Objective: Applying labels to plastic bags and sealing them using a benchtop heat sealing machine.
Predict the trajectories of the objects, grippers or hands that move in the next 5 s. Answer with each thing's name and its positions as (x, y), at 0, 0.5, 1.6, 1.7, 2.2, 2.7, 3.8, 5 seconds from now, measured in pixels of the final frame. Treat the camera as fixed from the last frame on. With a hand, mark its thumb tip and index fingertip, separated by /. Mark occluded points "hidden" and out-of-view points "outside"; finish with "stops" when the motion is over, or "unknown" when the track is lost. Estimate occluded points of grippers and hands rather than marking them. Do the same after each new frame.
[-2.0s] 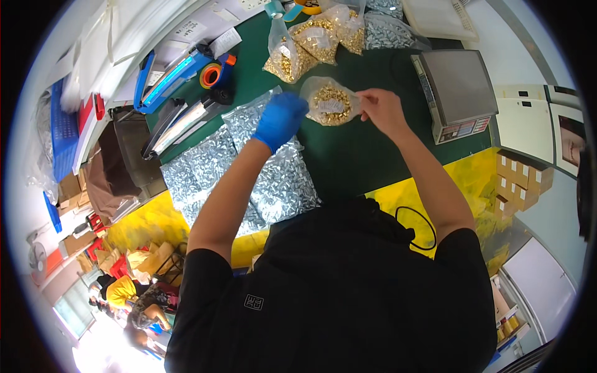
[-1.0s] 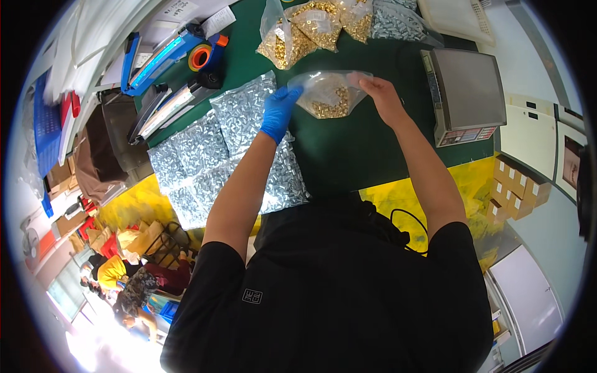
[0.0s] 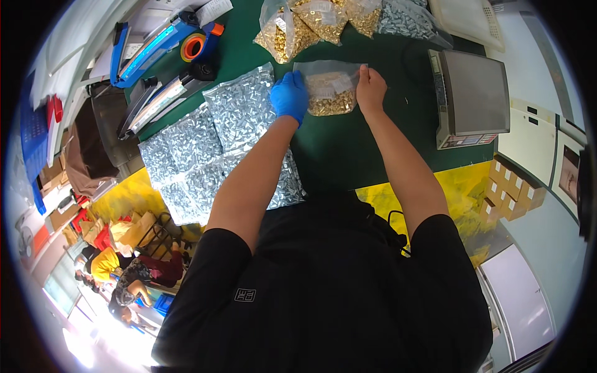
clear bag of brass parts: (330, 90) (331, 86) (179, 129) (171, 130) (186, 116) (180, 115) (176, 115) (173, 115)
left hand: (298, 71)/(295, 80) (302, 74)/(304, 77) (164, 120)/(176, 120) (156, 125)/(165, 124) (162, 112)/(170, 114) (156, 110)/(164, 109) (151, 107)/(161, 110) (139, 119)/(142, 120)
right hand: (363, 65)/(359, 74) (361, 63)/(359, 73) (208, 90)/(217, 91) (191, 94)/(200, 97) (198, 82)/(208, 88) (190, 83)/(196, 88) (186, 79)/(184, 75) (181, 84)/(177, 79)

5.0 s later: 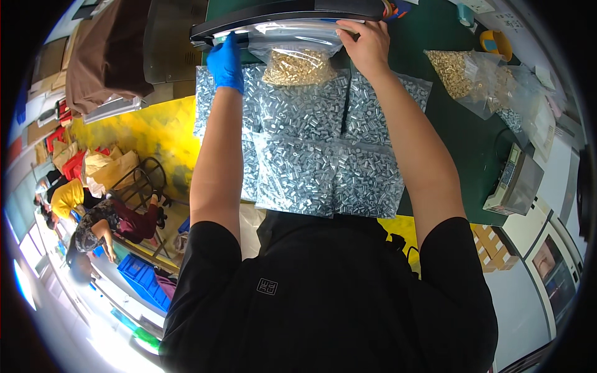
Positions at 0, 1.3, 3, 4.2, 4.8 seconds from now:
black heat sealer with lever: (285, 21) (297, 32) (296, 30) (288, 22) (288, 22)
left hand: (232, 32)/(231, 35) (296, 5)/(287, 7) (289, 4)/(282, 6) (273, 126)/(276, 121) (307, 141)/(310, 136)
right hand: (338, 31)/(338, 23) (375, 76)/(369, 67) (329, 80)/(334, 65) (371, 56)/(370, 49) (357, 91)/(355, 86)

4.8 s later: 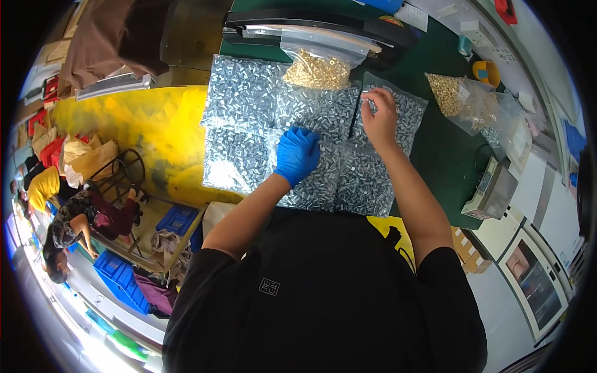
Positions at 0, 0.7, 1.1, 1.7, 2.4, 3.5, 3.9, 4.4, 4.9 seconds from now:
clear bag of brass parts: (320, 62) (320, 62) (320, 62) (320, 62) (320, 63) (316, 64) (342, 79) (438, 193) (431, 198)
right hand: (366, 101)/(366, 97) (361, 106)/(361, 103) (373, 80)/(375, 77) (366, 41)/(375, 37) (358, 51)/(361, 48) (327, 73)/(336, 60) (362, 74)/(355, 76) (443, 201)/(440, 200) (442, 196)/(441, 198)

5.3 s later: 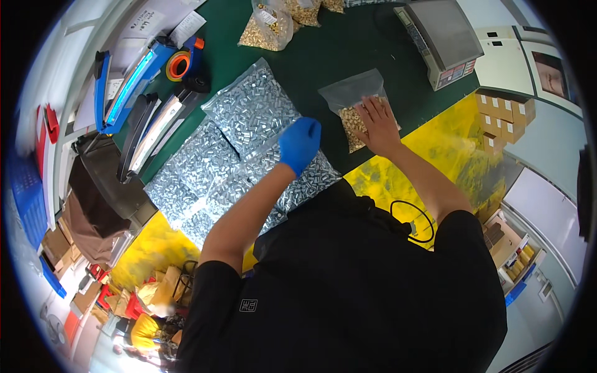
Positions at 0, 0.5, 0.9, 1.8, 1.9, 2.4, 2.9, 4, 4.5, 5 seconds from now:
clear bag of brass parts: (267, 28) (267, 28) (280, 20) (176, 171) (172, 168) (167, 148) (170, 146) (176, 142) (187, 140) (185, 138)
left hand: (319, 125)/(315, 124) (285, 90)/(282, 90) (263, 8)/(252, 9) (155, 195)/(153, 193) (151, 190)/(149, 188) (149, 165)/(147, 162) (167, 156)/(151, 147) (147, 153)/(150, 153) (162, 148)/(166, 147) (159, 147)/(164, 147)
right hand: (358, 126)/(358, 105) (327, 37)/(331, 37) (291, 5)/(297, 3) (182, 150)/(182, 148) (175, 144)/(174, 144) (173, 129)/(172, 125) (179, 136)/(167, 133) (176, 107)/(184, 110) (189, 106)/(197, 109) (191, 105)/(198, 107)

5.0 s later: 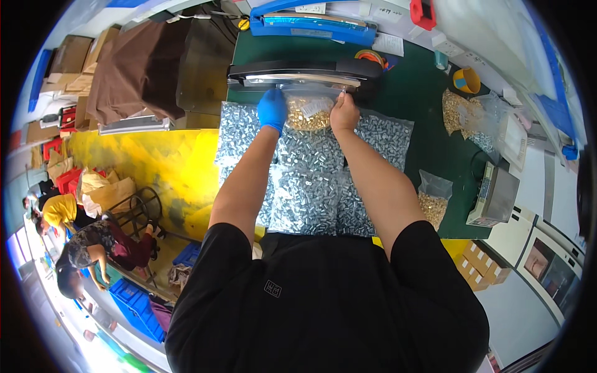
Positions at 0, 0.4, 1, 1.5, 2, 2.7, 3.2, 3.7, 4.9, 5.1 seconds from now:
left hand: (281, 90)/(280, 93) (278, 79)/(275, 78) (279, 74)/(275, 73) (275, 75)/(275, 79) (273, 71)/(270, 80) (328, 61)/(306, 65) (319, 61)/(305, 67) (311, 61)/(302, 63) (314, 59)/(305, 60) (313, 58)/(304, 57)
right hand: (341, 93)/(339, 99) (348, 86)/(347, 83) (341, 80)/(348, 79) (339, 79)/(343, 78) (337, 85)/(342, 80) (335, 85)/(344, 79) (380, 107)/(379, 94) (338, 131)/(334, 122) (328, 115)/(337, 104) (339, 126)/(345, 114)

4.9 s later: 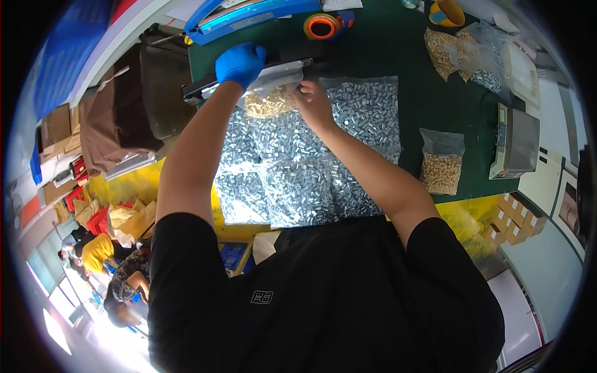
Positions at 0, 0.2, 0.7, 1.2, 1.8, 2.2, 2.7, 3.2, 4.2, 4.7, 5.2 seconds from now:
left hand: (259, 47)/(253, 51) (258, 46)/(252, 48) (289, 146)/(286, 138) (303, 166)/(302, 156) (301, 165)/(301, 157) (301, 165)/(302, 157) (301, 166)/(301, 157) (300, 165)/(301, 158) stops
right hand: (295, 98)/(303, 82) (311, 106)/(314, 91) (329, 121)/(325, 111) (322, 92)/(319, 88) (305, 53)/(309, 41) (303, 52)/(305, 43) (306, 53)/(310, 44) (308, 52)/(308, 48) (305, 57)/(305, 54) (293, 64)/(297, 61) (296, 81)/(297, 78)

